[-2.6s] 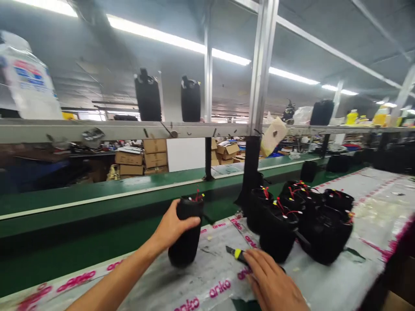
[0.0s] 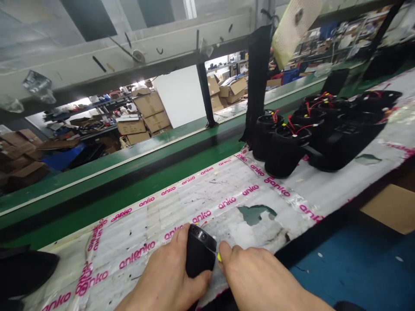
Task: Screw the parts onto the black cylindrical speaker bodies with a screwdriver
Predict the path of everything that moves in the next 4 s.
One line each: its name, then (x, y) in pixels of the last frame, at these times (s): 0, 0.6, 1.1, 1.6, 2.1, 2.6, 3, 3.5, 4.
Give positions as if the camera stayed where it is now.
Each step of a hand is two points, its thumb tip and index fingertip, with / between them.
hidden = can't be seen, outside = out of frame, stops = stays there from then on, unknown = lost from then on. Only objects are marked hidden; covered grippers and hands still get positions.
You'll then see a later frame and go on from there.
black cylindrical speaker body: (198, 257) (194, 260) (196, 260) (198, 258) (196, 256) (189, 257) (193, 258) (191, 268) (196, 264)
black and yellow utility knife: hidden (219, 252) (218, 256) (217, 256) (249, 239) (248, 258) (231, 262) (223, 262) (225, 261)
left hand: (200, 270)/(193, 229) (199, 271)/(192, 228) (201, 272)/(193, 230) (200, 271)/(192, 233) (200, 267)/(188, 227) (192, 282)/(183, 231) (196, 278)/(185, 236) (198, 274)/(188, 227) (200, 274)/(188, 228)

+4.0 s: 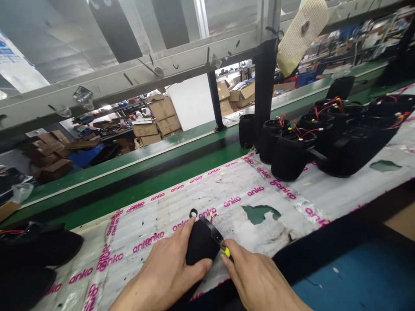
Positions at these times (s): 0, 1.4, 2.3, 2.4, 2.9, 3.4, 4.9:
black cylindrical speaker body: (200, 251) (182, 238) (175, 249) (176, 248) (174, 245) (174, 248) (177, 248)
black and yellow utility knife: (227, 252) (202, 231) (197, 241) (199, 240) (196, 243) (199, 248) (209, 235)
left hand: (204, 259)/(194, 220) (191, 224)/(175, 201) (179, 236)/(158, 206) (181, 236)/(164, 207) (184, 235)/(164, 209) (176, 235)/(156, 209) (179, 231)/(168, 204)
right hand: (226, 257)/(222, 253) (208, 234)/(202, 232) (205, 242)/(199, 245) (207, 242)/(200, 245) (211, 242)/(200, 244) (201, 250)/(194, 241) (211, 238)/(205, 235)

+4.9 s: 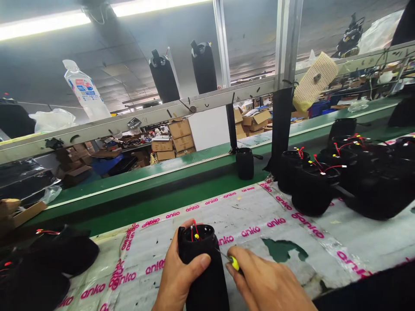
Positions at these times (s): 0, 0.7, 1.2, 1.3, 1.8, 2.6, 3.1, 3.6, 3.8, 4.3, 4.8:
black cylindrical speaker body: (204, 270) (203, 269) (202, 267) (203, 265) (209, 266) (224, 269) (223, 268) (224, 268) (223, 267) (190, 228) (163, 209)
black and yellow utility knife: (234, 263) (226, 265) (224, 264) (223, 260) (243, 264) (255, 262) (254, 262) (252, 265) (253, 262) (277, 234) (278, 237)
left hand: (209, 251)/(193, 222) (208, 252)/(191, 224) (211, 252)/(191, 225) (209, 250)/(191, 224) (213, 248)/(196, 218) (236, 265)/(217, 219) (237, 266)/(218, 219) (235, 268)/(219, 221) (236, 262)/(220, 225) (190, 211)/(176, 195) (165, 200)/(133, 191)
right hand: (237, 266)/(230, 261) (228, 264)/(222, 263) (232, 262)/(226, 267) (228, 262)/(222, 263) (243, 264)/(236, 258) (266, 263)/(253, 259) (269, 263)/(254, 259) (274, 271)/(257, 266) (259, 266)/(255, 272) (260, 234)/(265, 251) (267, 220)/(264, 229)

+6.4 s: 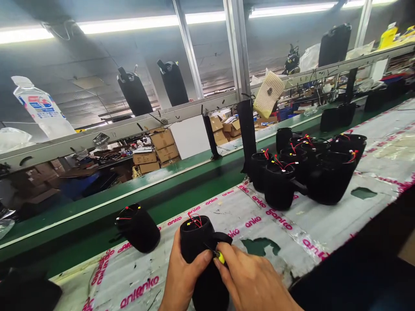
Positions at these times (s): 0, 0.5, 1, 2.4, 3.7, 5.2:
black cylindrical speaker body: (204, 263) (205, 261) (204, 259) (196, 255) (194, 252) (209, 258)
black and yellow utility knife: (220, 257) (223, 256) (225, 257) (221, 256) (218, 255) (253, 255)
left hand: (208, 248)/(194, 224) (207, 245)/(197, 224) (212, 248)/(198, 226) (210, 246)/(195, 229) (200, 240)/(189, 226) (224, 249)/(209, 219)
right hand: (224, 258)/(218, 258) (225, 255)/(219, 254) (227, 254)/(223, 253) (221, 255)/(218, 254) (220, 254)/(216, 253) (254, 265)/(243, 243)

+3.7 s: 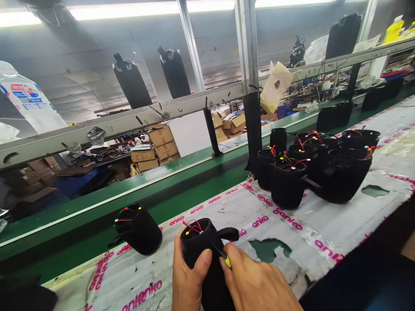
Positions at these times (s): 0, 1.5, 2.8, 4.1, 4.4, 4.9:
black cylindrical speaker body: (207, 263) (225, 265) (235, 270) stops
black and yellow utility knife: (228, 261) (270, 262) (259, 284) (253, 274) stops
left hand: (209, 246)/(194, 228) (236, 255)/(217, 221) (242, 270)/(228, 235) (241, 268)/(229, 240) (240, 269)/(227, 231) (239, 270)/(226, 230)
right hand: (230, 261)/(225, 258) (272, 275)/(257, 249) (266, 287)/(261, 286) (253, 278)/(255, 283) (253, 281)/(254, 282) (261, 281)/(257, 280)

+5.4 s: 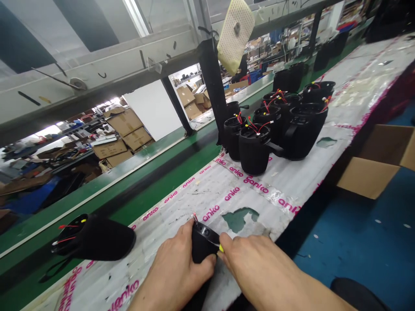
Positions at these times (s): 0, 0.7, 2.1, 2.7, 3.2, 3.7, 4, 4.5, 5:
black cylindrical speaker body: (203, 255) (199, 261) (198, 259) (200, 263) (201, 273) (208, 276) (209, 272) stops
black and yellow utility knife: (221, 249) (221, 246) (228, 235) (225, 245) (235, 251) (232, 257) (233, 257) (230, 256) (237, 252)
left hand: (208, 253)/(196, 218) (205, 253)/(194, 220) (206, 252)/(192, 221) (206, 255)/(193, 220) (210, 259)/(197, 227) (217, 264)/(204, 232) (218, 262)/(203, 228) (219, 263)/(201, 225) (218, 264)/(197, 223)
right hand: (235, 255)/(225, 250) (223, 251)/(226, 256) (223, 243)/(223, 250) (226, 248)/(230, 250) (233, 256)/(235, 261) (231, 263)/(232, 266) (231, 263)/(233, 265) (234, 261)/(235, 266) (234, 254)/(237, 259)

